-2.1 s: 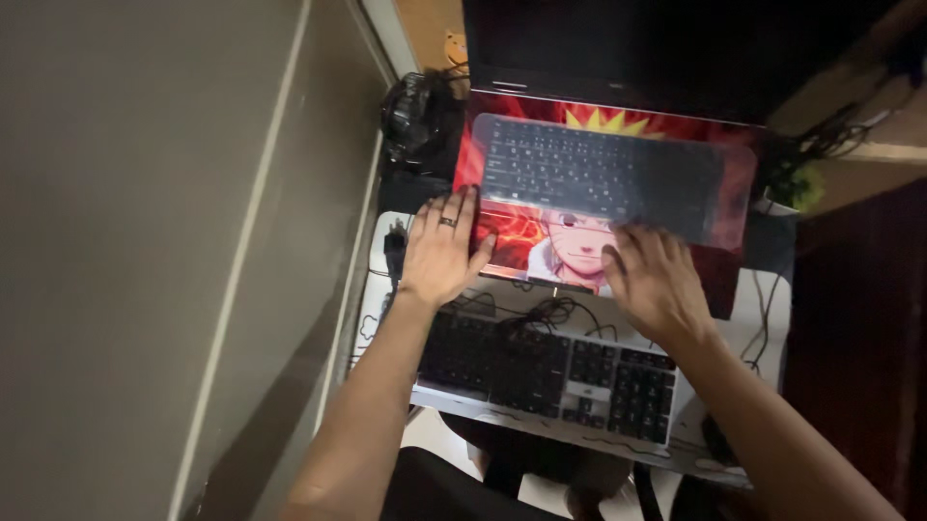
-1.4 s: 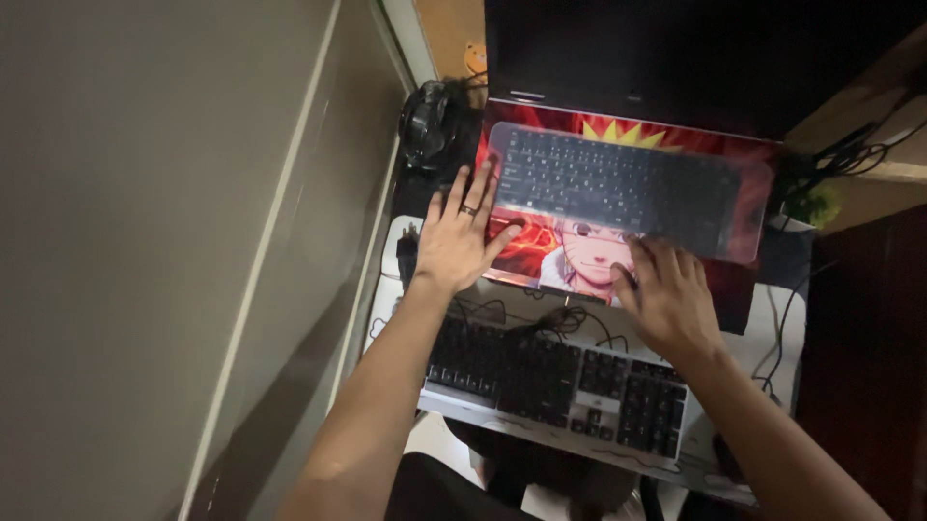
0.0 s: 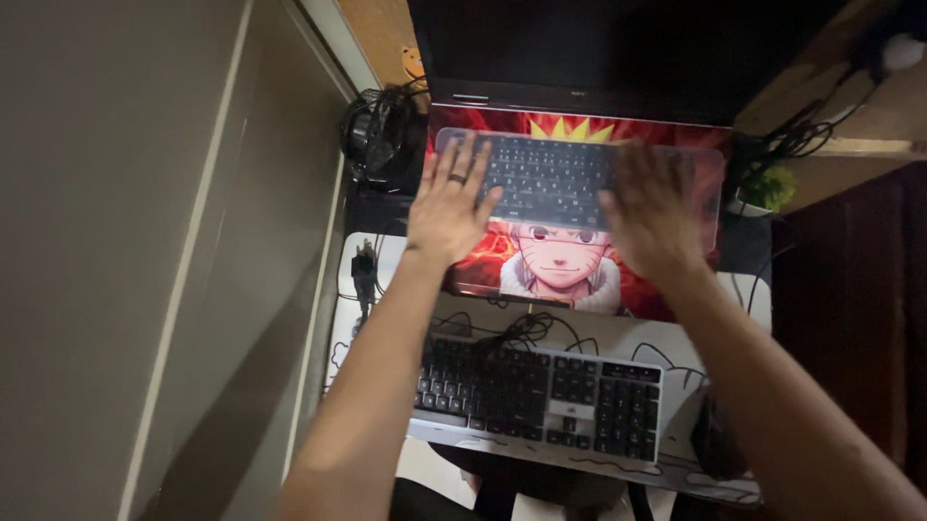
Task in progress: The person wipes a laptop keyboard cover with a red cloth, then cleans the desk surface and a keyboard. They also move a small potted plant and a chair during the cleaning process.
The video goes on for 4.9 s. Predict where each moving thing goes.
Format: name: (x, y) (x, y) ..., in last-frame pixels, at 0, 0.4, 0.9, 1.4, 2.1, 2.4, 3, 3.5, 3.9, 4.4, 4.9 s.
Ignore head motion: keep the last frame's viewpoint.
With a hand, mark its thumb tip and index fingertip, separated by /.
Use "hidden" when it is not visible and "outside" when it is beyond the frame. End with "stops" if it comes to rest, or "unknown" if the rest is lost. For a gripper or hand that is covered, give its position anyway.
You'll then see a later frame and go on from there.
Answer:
red cloth: hidden hidden hidden outside outside outside outside outside (881, 494) (707, 480) (649, 445)
left hand: (499, 189)/(484, 140) (503, 237)/(478, 183) (431, 331)/(411, 303) (535, 490)/(514, 520) outside outside outside outside outside (456, 404)/(463, 408) (415, 382)/(401, 399)
right hand: (603, 194)/(623, 145) (632, 258)/(653, 205) (731, 411)/(721, 344) outside/(639, 493) outside outside outside outside outside (744, 507)/(736, 483) (668, 449)/(658, 436)

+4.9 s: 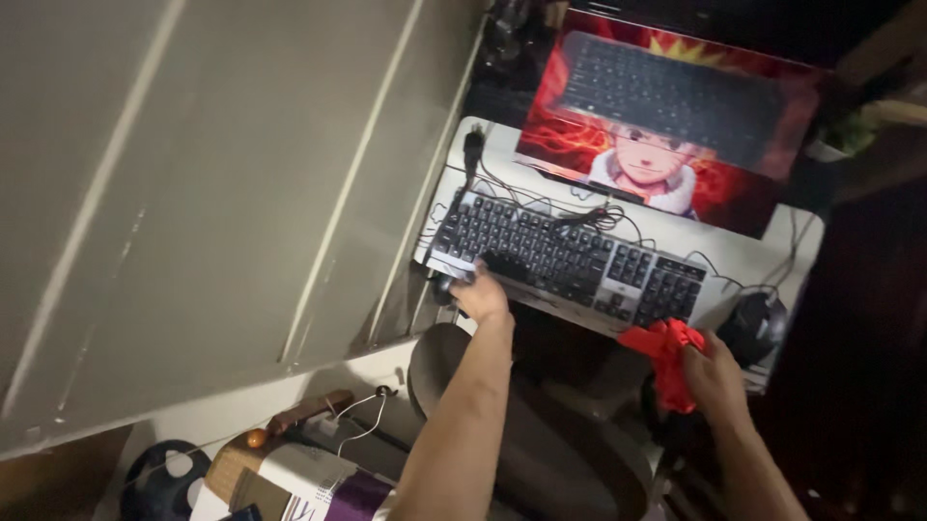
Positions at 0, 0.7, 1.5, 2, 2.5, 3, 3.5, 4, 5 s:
red cloth: (668, 356) (602, 305) (566, 299) (532, 222) (488, 130) (492, 68) (519, 44) (522, 46) hidden
small black desk fan: (513, 32) (513, 32) (513, 32) (488, 9) outside outside outside outside outside
black power plug with cord: (474, 148) (446, 154) (424, 176) hidden hidden hidden hidden hidden hidden
left hand: (477, 262)/(460, 277) (449, 193)/(442, 188) (445, 190)/(440, 186) (510, 43)/(451, 1) (494, 27)/outside outside outside outside outside
right hand: (688, 346)/(681, 339) (612, 296)/(614, 282) (578, 287)/(577, 276) (543, 209)/(540, 200) (488, 113)/(490, 87) (490, 61)/(491, 33) (461, 51)/(462, 36) (469, 67)/(470, 54) (462, 64)/(462, 48)

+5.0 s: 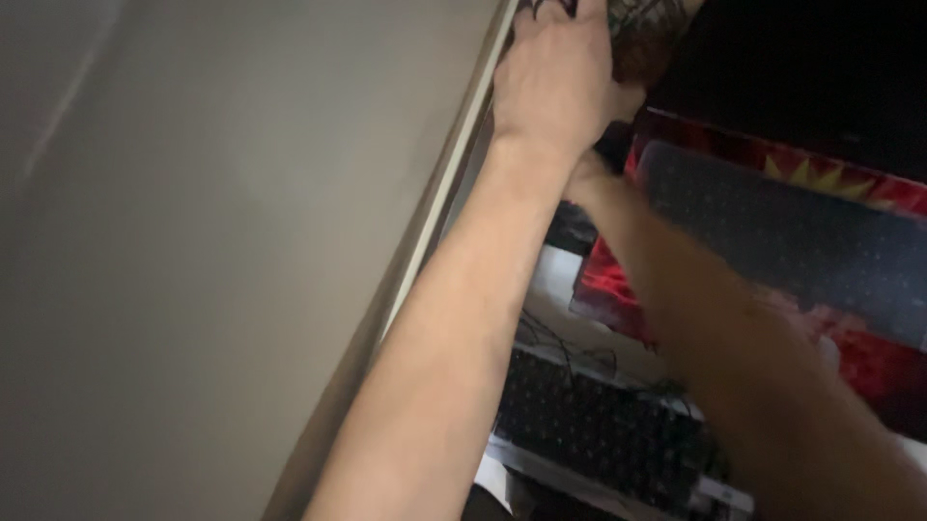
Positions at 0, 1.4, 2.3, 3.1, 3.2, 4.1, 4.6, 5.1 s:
red cloth: hidden hidden (884, 284) outside outside outside outside outside
white keyboard with black keys: (616, 431) (616, 431) (616, 431) (616, 431) (616, 431) (616, 431) (597, 389) (592, 387)
small black desk fan: (637, 32) (622, 51) (581, 82) (543, 95) stops
left hand: (625, 90)/outside (644, 102)/outside (616, 143)/(563, 51) (580, 326)/(562, 329) (576, 347)/(569, 354) (545, 439)/(530, 448) (511, 422)/(539, 417) (500, 428)/(532, 399)
right hand: (529, 155)/(529, 130) (544, 179)/(536, 169) outside outside outside outside outside outside

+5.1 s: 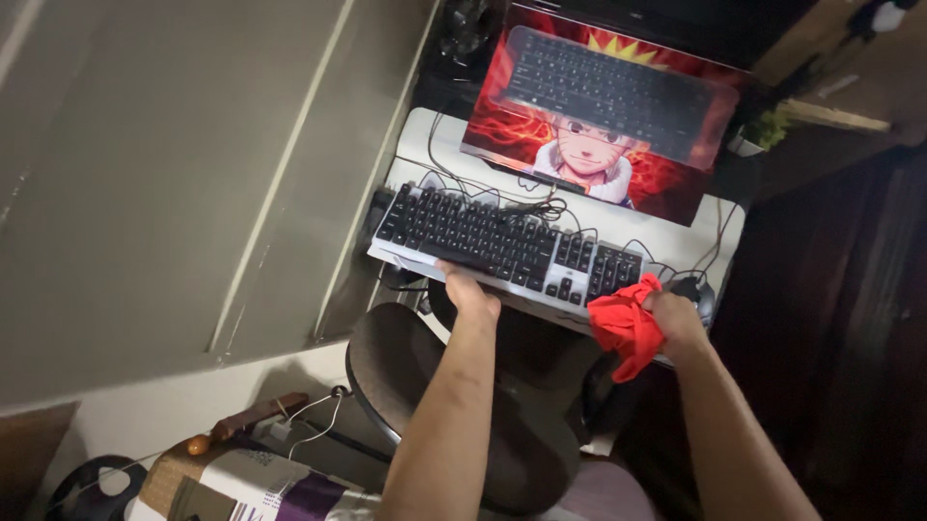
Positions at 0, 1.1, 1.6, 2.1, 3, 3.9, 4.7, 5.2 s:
red cloth: (627, 324) (637, 406) (540, 339) (508, 307) (605, 327) stops
white keyboard with black keys: (507, 252) (560, 282) (558, 278) (556, 277) (586, 280) (586, 272) (579, 267) (576, 269)
black computer mouse: (694, 297) (694, 297) (694, 297) (694, 297) (695, 374) (727, 248) (716, 249) (716, 249)
small plant in white pot: (758, 132) (758, 132) (758, 132) (758, 132) (758, 132) (758, 132) (756, 155) (724, 219)
left hand: (438, 262)/(461, 249) (460, 275)/(489, 258) (466, 254)/(498, 247) (463, 258)/(486, 245) (487, 265)/(513, 243) (482, 264)/(504, 244) stops
right hand: (648, 299)/(640, 306) (653, 374)/(640, 368) (548, 333)/(550, 318) (478, 323)/(477, 300) (649, 338)/(691, 323) (699, 230)/(735, 209) (739, 167)/(780, 139) (757, 187)/(770, 167)

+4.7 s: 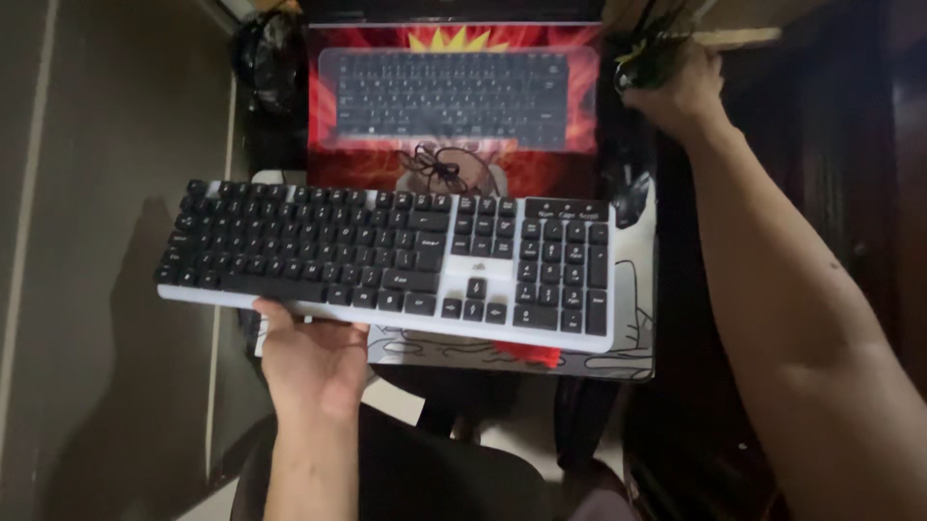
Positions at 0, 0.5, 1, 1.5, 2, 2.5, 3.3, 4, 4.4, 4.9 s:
red cloth: (529, 353) (529, 353) (491, 355) (408, 318) (440, 329) (667, 311) (698, 289) (410, 317) (405, 318) (393, 349)
white keyboard with black keys: (391, 260) (398, 261) (415, 259) (416, 253) (409, 259) (416, 249) (420, 249) (419, 270) (424, 277) (416, 264)
small plant in white pot: (640, 72) (633, 114) stops
left hand: (257, 296)/(302, 258) (260, 296)/(307, 257) (255, 292)/(305, 256) (265, 276)/(312, 248) (266, 282)/(315, 253) (279, 284)/(324, 248) (297, 288)/(339, 252) (295, 276)/(337, 251) (296, 284)/(339, 262) (288, 277)/(332, 248)
right hand: (628, 98)/(663, 51) (660, 121)/(666, 90) (502, 396)/(496, 337) (395, 369)/(379, 330) (440, 345)/(443, 330) (654, 328)/(644, 330) (681, 306)/(679, 294) (397, 354)/(392, 331) (355, 325)/(352, 298) (384, 391)/(373, 374)

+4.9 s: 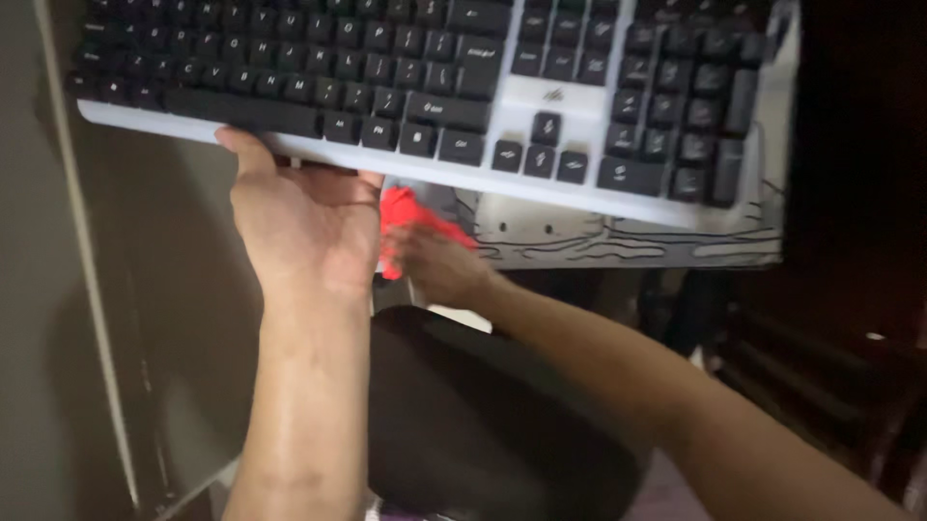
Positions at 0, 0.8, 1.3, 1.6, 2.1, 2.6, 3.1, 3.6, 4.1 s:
red cloth: (413, 220) (526, 199) (757, 89) outside outside outside outside outside outside
white keyboard with black keys: (427, 87) (423, 50) (395, 60) (399, 73) (399, 71) (398, 92) (385, 95) (378, 124) (435, 140)
left hand: (226, 126)/(288, 70) (192, 120)/(256, 52) (202, 132)/(266, 63) (213, 142)/(262, 63) (228, 134)/(284, 63) (224, 148)/(283, 81) (214, 159)/(271, 91) (229, 185)/(287, 119) (298, 207)/(335, 153)
right hand: (410, 269)/(394, 251) (492, 212)/(495, 176) (719, 166)/(705, 127) (893, 91)/(917, 38) outside outside outside outside outside

